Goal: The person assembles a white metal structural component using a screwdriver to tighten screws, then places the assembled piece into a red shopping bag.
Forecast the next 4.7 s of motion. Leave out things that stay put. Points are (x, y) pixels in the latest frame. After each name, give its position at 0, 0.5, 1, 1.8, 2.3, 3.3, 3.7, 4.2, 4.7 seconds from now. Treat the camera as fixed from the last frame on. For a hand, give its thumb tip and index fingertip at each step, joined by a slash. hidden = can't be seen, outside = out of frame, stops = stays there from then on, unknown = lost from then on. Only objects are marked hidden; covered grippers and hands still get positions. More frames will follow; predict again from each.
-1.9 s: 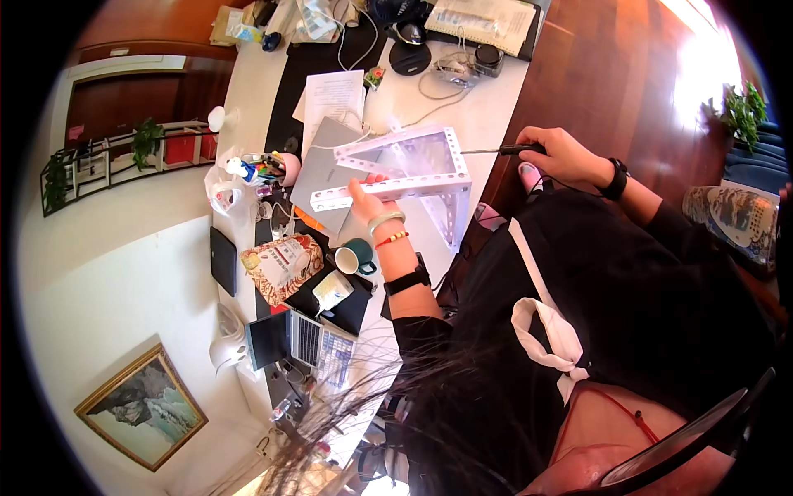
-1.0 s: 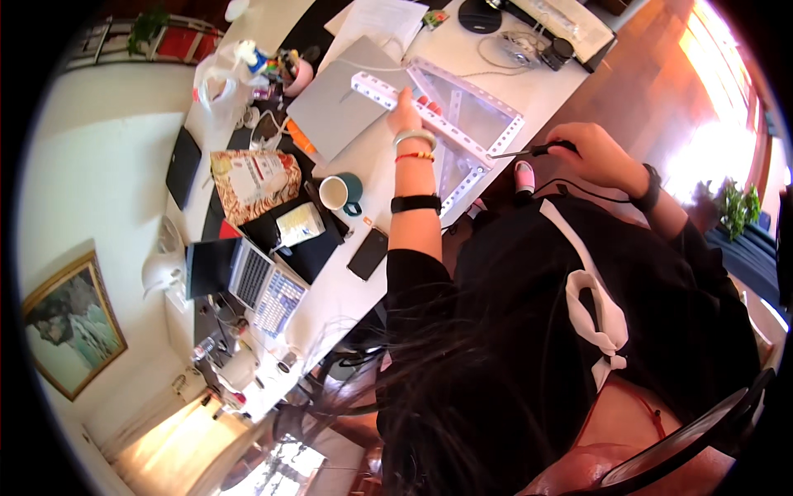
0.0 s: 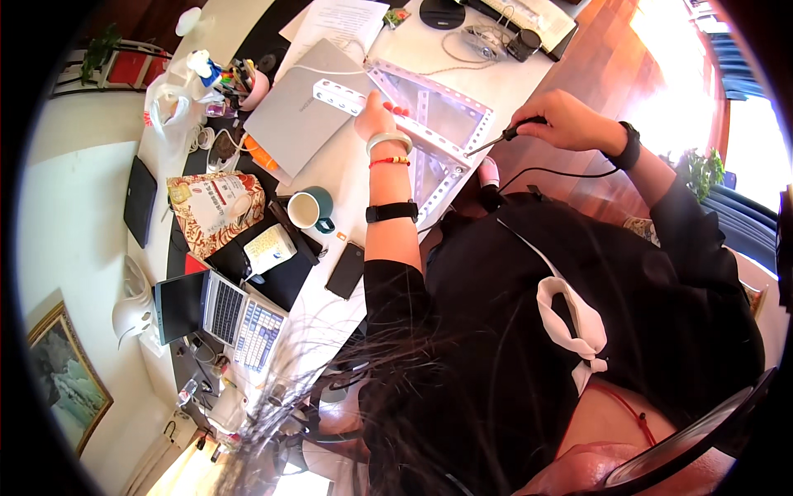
right hand: (526, 130)/(519, 124) (514, 121)/(530, 119) (514, 132)/(515, 119) (512, 131)/(519, 119) (520, 138)/(538, 152) (531, 138)/(532, 132) (526, 129)/(519, 112) (519, 134)/(519, 118) (523, 132)/(523, 123)

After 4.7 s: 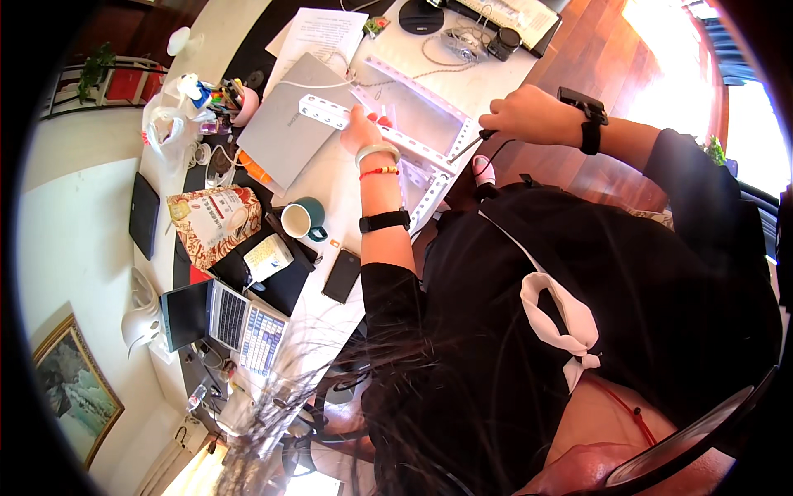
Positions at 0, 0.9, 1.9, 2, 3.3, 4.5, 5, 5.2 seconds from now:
white perforated metal frame: (404, 144) (398, 151) (414, 145) (418, 145) (457, 73) (406, 121) (409, 115) (410, 111)
black-handled screwdriver: (483, 135) (489, 123) (508, 158) (512, 160) (545, 91) (410, 66) (498, 72) (507, 92)
left hand: (356, 106)/(359, 111) (332, 143)/(348, 150) (354, 143)/(368, 153) (357, 143)/(370, 153) (405, 105)/(415, 132) (424, 165)/(406, 174) (369, 128)/(372, 138) (357, 131)/(369, 142)
right hand: (503, 134)/(503, 125) (507, 132)/(505, 122) (521, 174)/(520, 168) (524, 176)/(522, 169) (546, 106)/(549, 107) (399, 76)/(397, 84) (503, 77)/(502, 88) (518, 101)/(516, 101)

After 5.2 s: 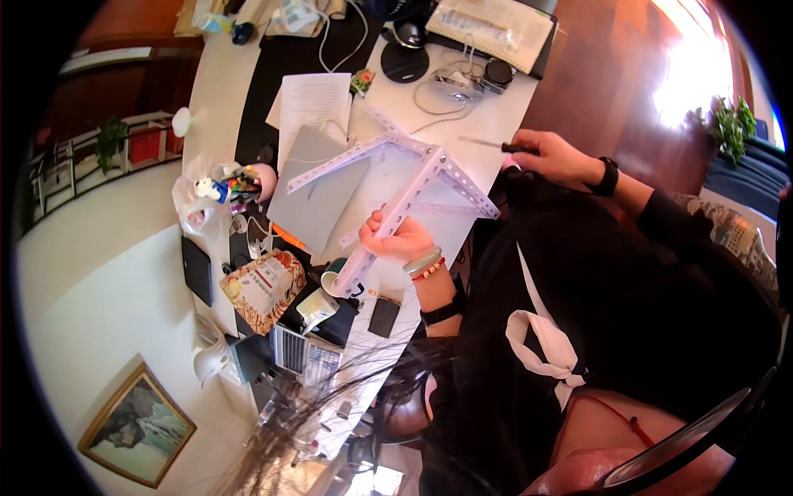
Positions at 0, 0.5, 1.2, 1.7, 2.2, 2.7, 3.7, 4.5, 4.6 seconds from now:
white perforated metal frame: (408, 192) (406, 185) (406, 184) (409, 176) (403, 185) stops
black-handled screwdriver: (503, 148) (488, 162) (488, 145) (489, 140) (484, 135) (488, 147) stops
left hand: (362, 225)/(375, 233) (362, 217)/(374, 225) (368, 205)/(378, 217) (372, 196)/(380, 203) (367, 204)/(374, 209) (366, 204)/(373, 210) stops
right hand: (515, 158)/(514, 154) (503, 169)/(507, 166) (496, 146)/(514, 164) (510, 152)/(513, 142) (506, 146)/(512, 134) (507, 157)/(515, 160) (492, 144)/(489, 130) (503, 147)/(514, 137) (498, 153)/(511, 144)

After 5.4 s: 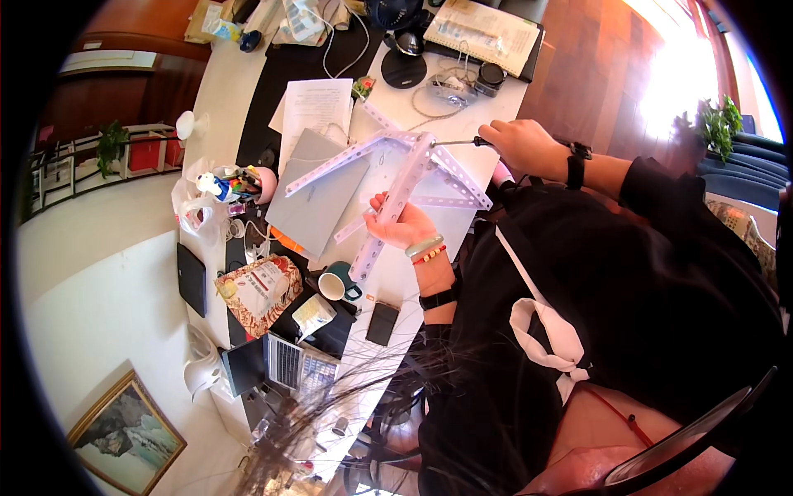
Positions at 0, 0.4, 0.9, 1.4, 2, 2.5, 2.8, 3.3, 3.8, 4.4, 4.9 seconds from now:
white perforated metal frame: (401, 184) (406, 191) (410, 182) (417, 179) (416, 187) (407, 191) (394, 191) (402, 183) (404, 183) (409, 177) (413, 174)
black-handled screwdriver: (476, 141) (474, 150) (475, 139) (482, 135) (457, 137) (457, 146) (486, 127) (489, 149) (491, 150) (500, 145) (506, 150)
left hand: (362, 215)/(373, 207) (369, 225)/(375, 216) (377, 214)/(382, 200) (388, 222)/(397, 203) (392, 232)/(401, 215) (368, 213)/(366, 211) (358, 200)/(354, 205) (365, 187)/(359, 193) (370, 187)/(367, 193) (384, 179)/(379, 185) (388, 174)/(383, 182)
right hand: (499, 146)/(490, 138) (489, 156)/(486, 151) (487, 148)/(492, 142) (506, 143)/(501, 137) (456, 147)/(462, 165) (463, 160)/(473, 163) (505, 134)/(506, 134) (506, 155)/(510, 150) (506, 154)/(510, 151) (512, 137)/(521, 152) (521, 152)/(531, 167)

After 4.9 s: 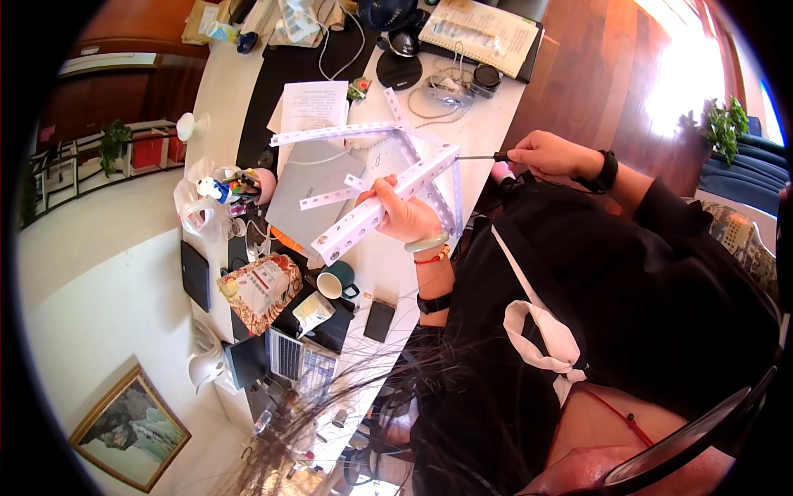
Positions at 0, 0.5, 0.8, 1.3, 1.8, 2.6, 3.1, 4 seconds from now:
left hand: (378, 183)/(373, 190) (373, 186)/(369, 193) (381, 183)/(376, 191) (383, 184)/(379, 192) (383, 183)/(381, 190) (380, 195)/(380, 197) (388, 199)/(387, 200) (386, 199)/(381, 198)
right hand: (512, 159)/(523, 173) (515, 167)/(517, 169) (507, 168)/(515, 156) (510, 163)/(513, 153) (508, 170)/(514, 162) (510, 163)/(515, 160) (505, 161)/(514, 162) (501, 159)/(510, 149)

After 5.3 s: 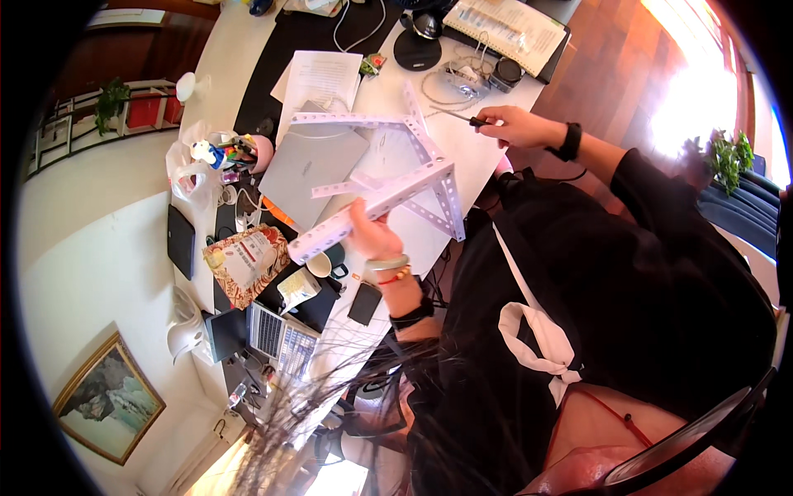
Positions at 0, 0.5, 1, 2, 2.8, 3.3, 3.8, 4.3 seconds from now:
white perforated metal frame: (396, 187) (389, 189) (387, 190) (392, 190) (399, 184) (402, 175) (399, 162) (418, 161)
black-handled screwdriver: (473, 122) (459, 130) (456, 128) (463, 126) (474, 124) (470, 136) (479, 126) (507, 144)
left hand: (355, 201)/(353, 198) (342, 200)/(342, 197) (352, 196)/(349, 193) (356, 194)/(353, 193) (369, 182)/(366, 183) (376, 164)/(375, 164) (366, 144)/(370, 147) (402, 142)/(400, 146)
right hand: (484, 129)/(482, 134) (470, 124)/(463, 120) (466, 127)/(462, 120) (471, 115)/(463, 110) (479, 113)/(479, 108) (478, 114)/(477, 114) (501, 121)/(490, 116) (515, 142)/(523, 134)

